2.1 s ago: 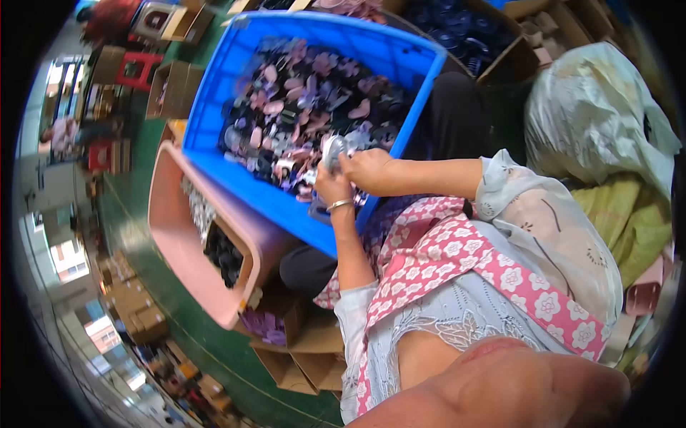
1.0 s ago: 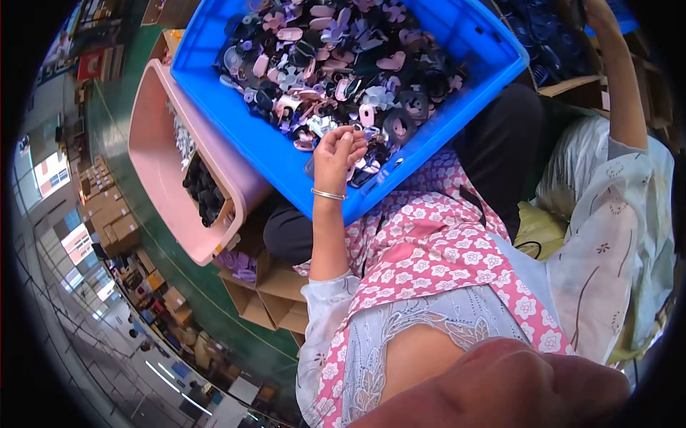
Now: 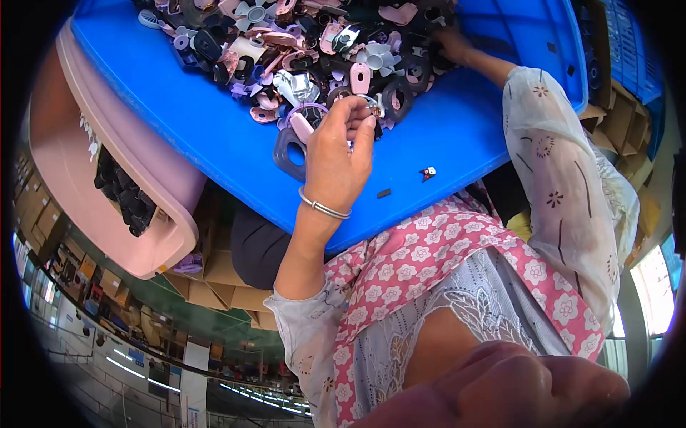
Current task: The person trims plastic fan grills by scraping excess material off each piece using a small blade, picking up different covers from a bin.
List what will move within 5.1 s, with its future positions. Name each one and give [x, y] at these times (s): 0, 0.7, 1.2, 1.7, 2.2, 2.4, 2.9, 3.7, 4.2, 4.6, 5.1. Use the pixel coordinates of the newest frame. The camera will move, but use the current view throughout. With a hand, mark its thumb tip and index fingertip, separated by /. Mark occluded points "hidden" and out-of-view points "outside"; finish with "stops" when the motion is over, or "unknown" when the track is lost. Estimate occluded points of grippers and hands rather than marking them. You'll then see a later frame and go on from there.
small dark-handled blade: hidden [413, 82] [383, 160] [435, 160] [424, 157] [419, 155] [409, 152] [413, 166] [360, 201] stops
black round fan grill: hidden [386, 127] [366, 190] [380, 182] [385, 181] [386, 186] [375, 177] [342, 179] [340, 187] [341, 184] [344, 183]
left hand: [372, 119]/[365, 106] [387, 127]/[384, 111] [364, 193]/[350, 180] [369, 184]/[364, 173] [382, 188]/[374, 178] [387, 187]/[379, 177] [368, 185]/[363, 171] [345, 189]/[327, 165] [348, 191]/[335, 163] [349, 188]/[344, 166] [350, 188]/[345, 164]
right hand: [441, 48]/[429, 34] [398, 121]/[392, 101] [373, 189]/[366, 166] [396, 190]/[396, 172] [390, 187]/[397, 157] [392, 184]/[402, 158] [385, 181]/[388, 145] [421, 176]/[409, 146] [395, 209]/[374, 195] [396, 206]/[376, 192] [399, 208]/[380, 193]

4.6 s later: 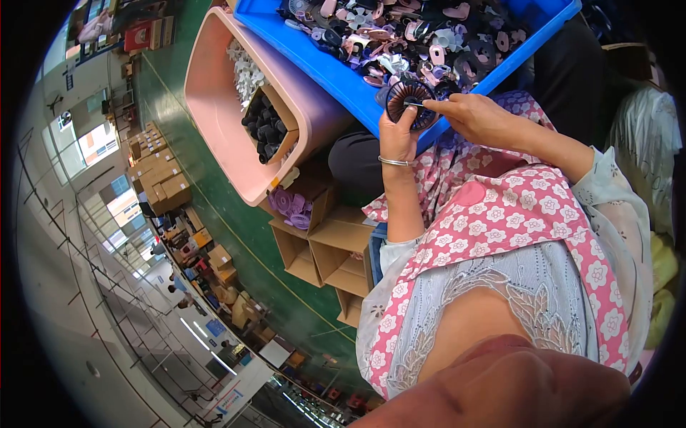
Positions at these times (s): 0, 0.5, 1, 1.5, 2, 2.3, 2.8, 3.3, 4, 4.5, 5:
small dark-handled blade: [419, 106] [421, 106] [413, 90] [433, 96] [455, 102] [411, 83] [408, 78] [407, 78] [435, 88] [456, 96] [407, 85]
black round fan grill: [409, 104] [412, 103] [405, 89] [408, 86] [392, 76] [397, 76] [403, 74] [403, 76] [409, 83] [394, 69] [400, 79]
left hand: [416, 107]/[411, 91] [416, 106]/[412, 90] [414, 95]/[409, 81] [412, 92]/[410, 78] [394, 78]/[383, 69] [400, 79]/[389, 67] [406, 80]/[398, 66] [408, 80]/[400, 67] [415, 90]/[411, 75] [403, 78]/[389, 60] [406, 82]/[396, 68]
right hand: [451, 119]/[431, 104] [453, 120]/[434, 104] [439, 102]/[432, 98] [438, 94]/[429, 93] [427, 88]/[411, 77] [437, 98]/[416, 80] [433, 91]/[413, 75] [436, 93]/[414, 74] [441, 88]/[423, 86] [426, 82]/[405, 67] [437, 95]/[410, 78]

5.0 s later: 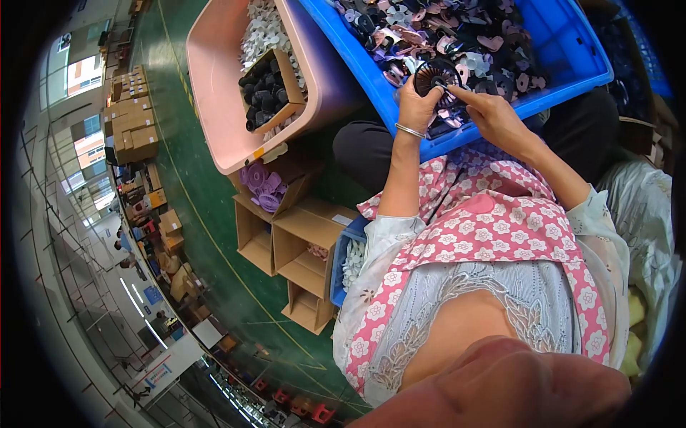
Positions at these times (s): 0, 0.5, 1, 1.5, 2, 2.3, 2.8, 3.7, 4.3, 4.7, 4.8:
small dark-handled blade: [446, 90] [443, 89] [465, 104] [444, 91] [480, 94] [503, 97] [541, 105] [537, 50] [533, 28] [519, 32] [516, 33]
black round fan grill: [436, 82] [440, 85] [445, 95] [436, 86] [433, 88] [422, 76] [502, 65] hidden hidden hidden hidden
left hand: [441, 87]/[436, 71] [445, 90]/[443, 74] [439, 102]/[440, 87] [438, 92]/[434, 76] [440, 95]/[431, 86] [426, 81]/[417, 76] [480, 83]/[469, 78] [449, 74]/[451, 73] [439, 39]/[445, 51] stops
right hand: [472, 109]/[452, 84] [471, 108]/[451, 85] [466, 101]/[443, 91] [467, 106]/[448, 89] [468, 118]/[461, 106] [489, 120]/[487, 113] [525, 62]/[523, 65] unknown

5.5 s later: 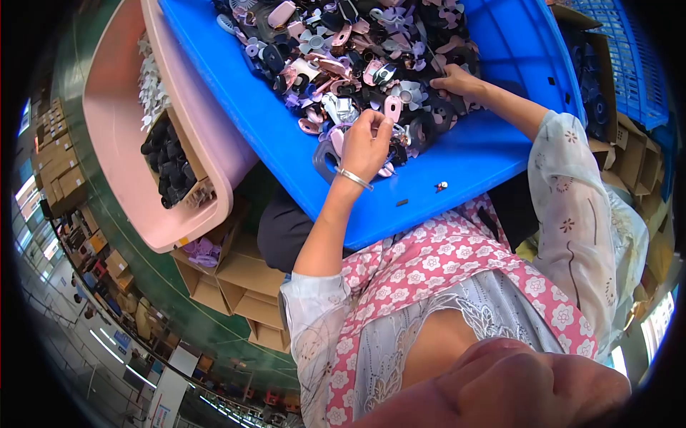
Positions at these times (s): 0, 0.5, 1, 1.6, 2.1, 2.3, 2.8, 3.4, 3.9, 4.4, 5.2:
small dark-handled blade: [438, 66] [409, 163] [426, 163] [461, 208] [471, 197] [475, 191] [488, 96] [484, 12] hidden hidden hidden
black plastic fan handle casing: [442, 105] [367, 123] [351, 162] [386, 176] [424, 193] [415, 170] [491, 108] hidden hidden hidden hidden
left hand: [390, 120]/[385, 125] [367, 128]/[368, 110] [297, 135]/[372, 136] [350, 141]/[404, 154] [413, 166]/[436, 176] [415, 182]/[417, 157] [385, 150]/[358, 118] [384, 141]/[365, 112] [386, 142]/[368, 110] [394, 150]/[382, 116] [403, 152]/[394, 121]
right hand: [431, 84]/[435, 85] [383, 144]/[380, 133] [401, 147]/[393, 137] [432, 184]/[425, 161] [449, 189]/[438, 185] [461, 170]/[443, 143] [505, 100]/[507, 102] outside [456, 44]/[457, 41] [467, 87]/[461, 86] [436, 33]/[443, 27]

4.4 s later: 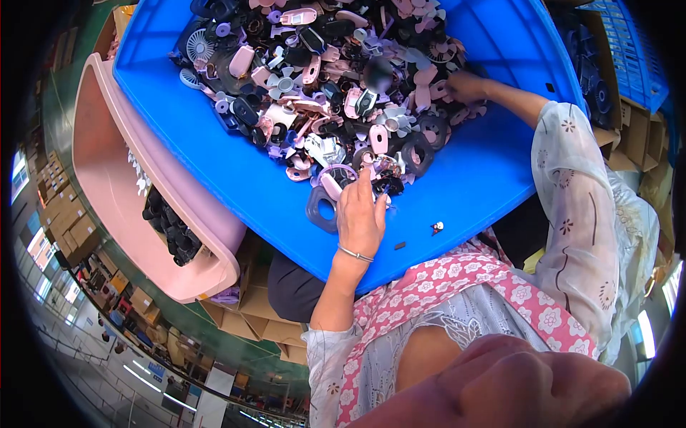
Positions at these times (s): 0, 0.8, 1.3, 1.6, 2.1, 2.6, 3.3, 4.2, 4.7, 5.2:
small dark-handled blade: hidden hidden hidden hidden hidden hidden [431, 221] [505, 289] [606, 208] [651, 173]
dark green fan handle casing: hidden hidden hidden [356, 101] [356, 101] [359, 98] [397, 186] [483, 254] [619, 178] hidden
white round fan grill: hidden hidden hidden hidden [343, 190] [354, 205] stops
left hand: [383, 199]/[365, 168] [392, 200]/[378, 169] [409, 203]/[397, 171] [410, 205]/[401, 180] [412, 234]/[416, 225] [396, 222]/[397, 213] [379, 218]/[384, 221] [441, 254]/[444, 236] [415, 208]/[408, 201] [415, 197]/[405, 185]
right hand: [456, 96]/[450, 94] [414, 40]/[420, 30] [385, 60]/[382, 59] [377, 91]/[370, 90] [366, 212]/[335, 194] [351, 103]/[348, 73] [404, 200]/[405, 193] [505, 268]/[497, 269] [620, 189]/[614, 190] [662, 161]/[657, 163]

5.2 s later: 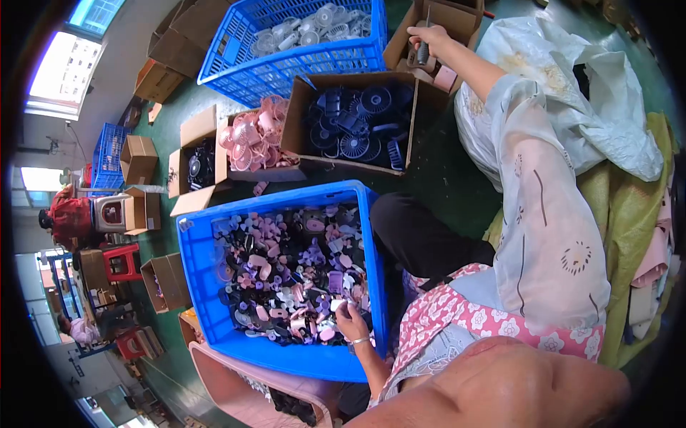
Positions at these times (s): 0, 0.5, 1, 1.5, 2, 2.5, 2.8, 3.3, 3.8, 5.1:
small dark-handled blade: [424, 46] [332, 278] [342, 316] [341, 318] [340, 323] [350, 322] [352, 324] [363, 301] hidden [317, 320]
white round fan grill: [350, 328] [350, 328] [350, 328] [346, 331] [329, 351] [344, 350] [347, 352] [361, 330] hidden hidden
left hand: [348, 305]/[346, 302] [333, 340]/[332, 340] [324, 349]/[323, 347] [327, 355]/[325, 352] [331, 348]/[325, 342] [340, 349]/[338, 342] [345, 345]/[343, 343] [352, 335]/[350, 326] [338, 336]/[338, 331] [338, 345]/[339, 341]
right hand: [406, 28]/[411, 35] [323, 291]/[328, 287] [350, 317]/[348, 313] [353, 327]/[337, 324] [344, 328]/[325, 328] [349, 337]/[345, 330] [354, 333]/[349, 325] [362, 311]/[369, 310] [301, 129]/[306, 133] [326, 310]/[318, 311]

